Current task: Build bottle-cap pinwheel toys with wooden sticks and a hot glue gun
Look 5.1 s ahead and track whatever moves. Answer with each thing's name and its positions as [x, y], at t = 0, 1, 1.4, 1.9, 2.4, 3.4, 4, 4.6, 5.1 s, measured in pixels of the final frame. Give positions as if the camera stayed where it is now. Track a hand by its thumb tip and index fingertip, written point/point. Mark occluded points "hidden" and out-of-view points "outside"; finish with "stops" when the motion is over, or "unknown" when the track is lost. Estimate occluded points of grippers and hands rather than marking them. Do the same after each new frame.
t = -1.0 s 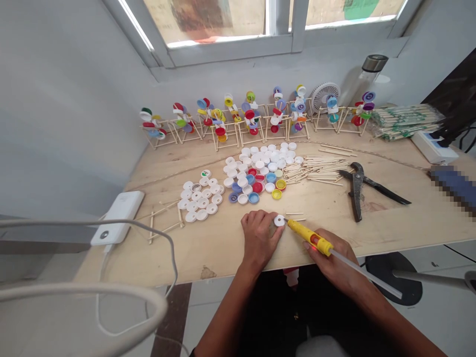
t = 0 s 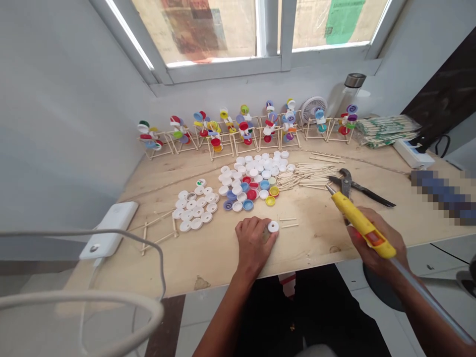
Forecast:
yellow hot glue gun: [363, 224] [354, 193] [359, 196] stops
short wooden stick: [289, 225] [289, 225] [289, 225] [285, 223] [280, 221] [278, 222] [278, 222] [282, 224] [283, 225]
right hand: [352, 228]/[349, 214] [364, 204]/[358, 191] [304, 224]/[302, 225] [289, 221]/[291, 227] [283, 218]/[285, 223] [282, 220]/[285, 225] [282, 219]/[288, 227] [300, 216]/[298, 219] [293, 212]/[293, 217]

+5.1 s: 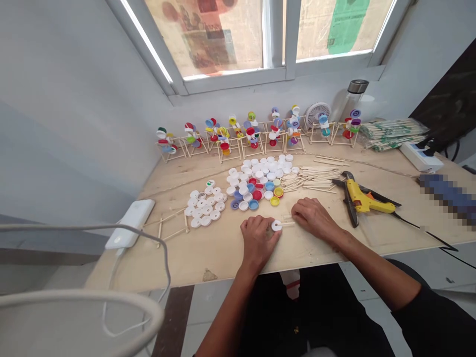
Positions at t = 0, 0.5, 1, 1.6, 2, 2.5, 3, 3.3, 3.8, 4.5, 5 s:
white bottle cap with center hole: [277, 225] [277, 227] [283, 231] stops
short wooden stick: [286, 224] [283, 218] [282, 219] [279, 223] [276, 226] [273, 230] stops
short wooden stick: [289, 219] [300, 225] [313, 231] [304, 237] [301, 235] [291, 238] [288, 246] [288, 256] [287, 261] [291, 254] [275, 251]
left hand: [277, 231]/[276, 224] [281, 233]/[273, 229] [277, 240]/[278, 235] [282, 236]/[289, 228] [287, 238]/[287, 229] [298, 239]/[297, 238] [288, 243]/[295, 255] [287, 255]/[292, 273] [284, 262]/[288, 280] [268, 274]/[273, 272] [280, 249]/[281, 250]

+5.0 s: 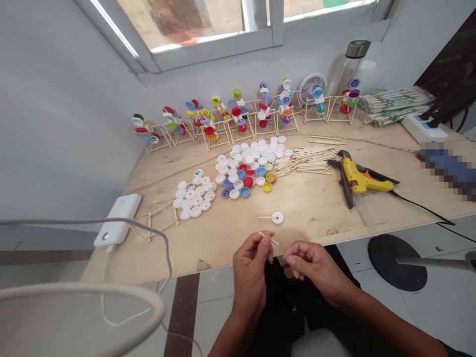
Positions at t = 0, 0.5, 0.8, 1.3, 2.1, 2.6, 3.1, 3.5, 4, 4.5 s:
yellow hot glue gun: [361, 179] [361, 179] [361, 179] [354, 176] [327, 247] [319, 249] [320, 248] [321, 249] [319, 253] [378, 235]
short wooden stick: [269, 238] [245, 229] [282, 243] [286, 244] [277, 229] stops
left hand: [270, 237]/[273, 238] [251, 233]/[252, 230] [286, 249]/[290, 245] [289, 247]/[296, 245] [281, 237]/[283, 234] stops
right hand: [283, 257]/[285, 265] [388, 264]/[382, 267] [384, 200]/[378, 188] [363, 187]/[358, 176] [322, 250]/[315, 242] [313, 252]/[316, 253] [315, 251]/[321, 254] [315, 252]/[322, 257] [315, 255]/[322, 259] [352, 234]/[350, 219]

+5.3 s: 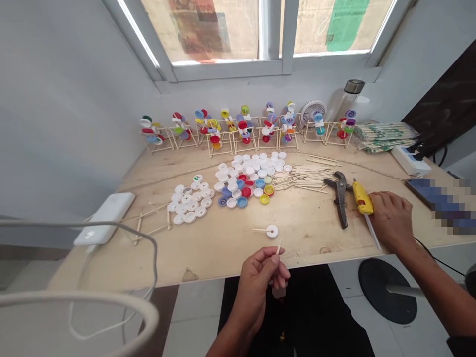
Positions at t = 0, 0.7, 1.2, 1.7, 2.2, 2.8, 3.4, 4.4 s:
short wooden stick: [278, 249] [279, 248] [284, 239] [277, 228] stops
left hand: [280, 254]/[284, 253] [282, 255]/[287, 259] [272, 255]/[276, 251] [262, 232]/[267, 229] stops
right hand: [368, 207]/[364, 199] [285, 255]/[279, 253] [283, 241]/[284, 246] [283, 228]/[281, 233] stops

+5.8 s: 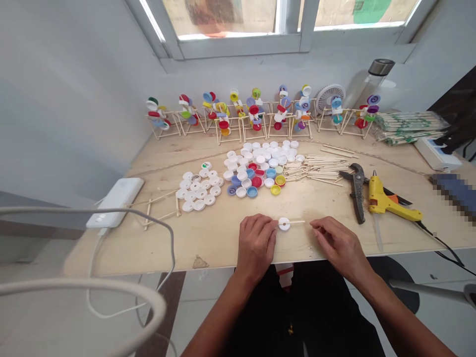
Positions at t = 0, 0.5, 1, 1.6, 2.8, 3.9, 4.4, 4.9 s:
short wooden stick: [280, 224] [279, 232] hidden hidden [282, 235] stops
short wooden stick: [296, 222] [289, 215] [289, 215] [289, 215] [274, 211] stops
left hand: [273, 230]/[280, 225] [273, 240]/[279, 233] [287, 247]/[286, 224] [287, 249]/[287, 226] [267, 244]/[267, 223] [260, 236]/[261, 219] stops
right hand: [316, 230]/[310, 229] [306, 243]/[296, 239] [301, 243]/[292, 239] [301, 243]/[292, 239] [312, 215]/[304, 210] [299, 181]/[297, 185] [299, 183]/[297, 186] [299, 179]/[297, 181]

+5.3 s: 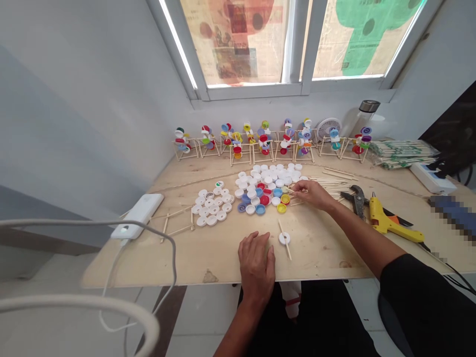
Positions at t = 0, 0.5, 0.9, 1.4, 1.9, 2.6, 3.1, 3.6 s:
short wooden stick: [293, 190] [288, 237] [286, 267] [276, 243] [278, 239] stops
short wooden stick: [295, 192] [291, 240] [289, 270] [298, 234] [292, 234] stops
left hand: [269, 250]/[269, 235] [277, 261]/[283, 249] [290, 275]/[294, 278] [275, 247]/[277, 245] [277, 241]/[280, 239] stops
right hand: [294, 193]/[293, 195] [292, 243]/[292, 244] [289, 277]/[288, 284] [304, 239]/[298, 240] [298, 232]/[294, 236] stops

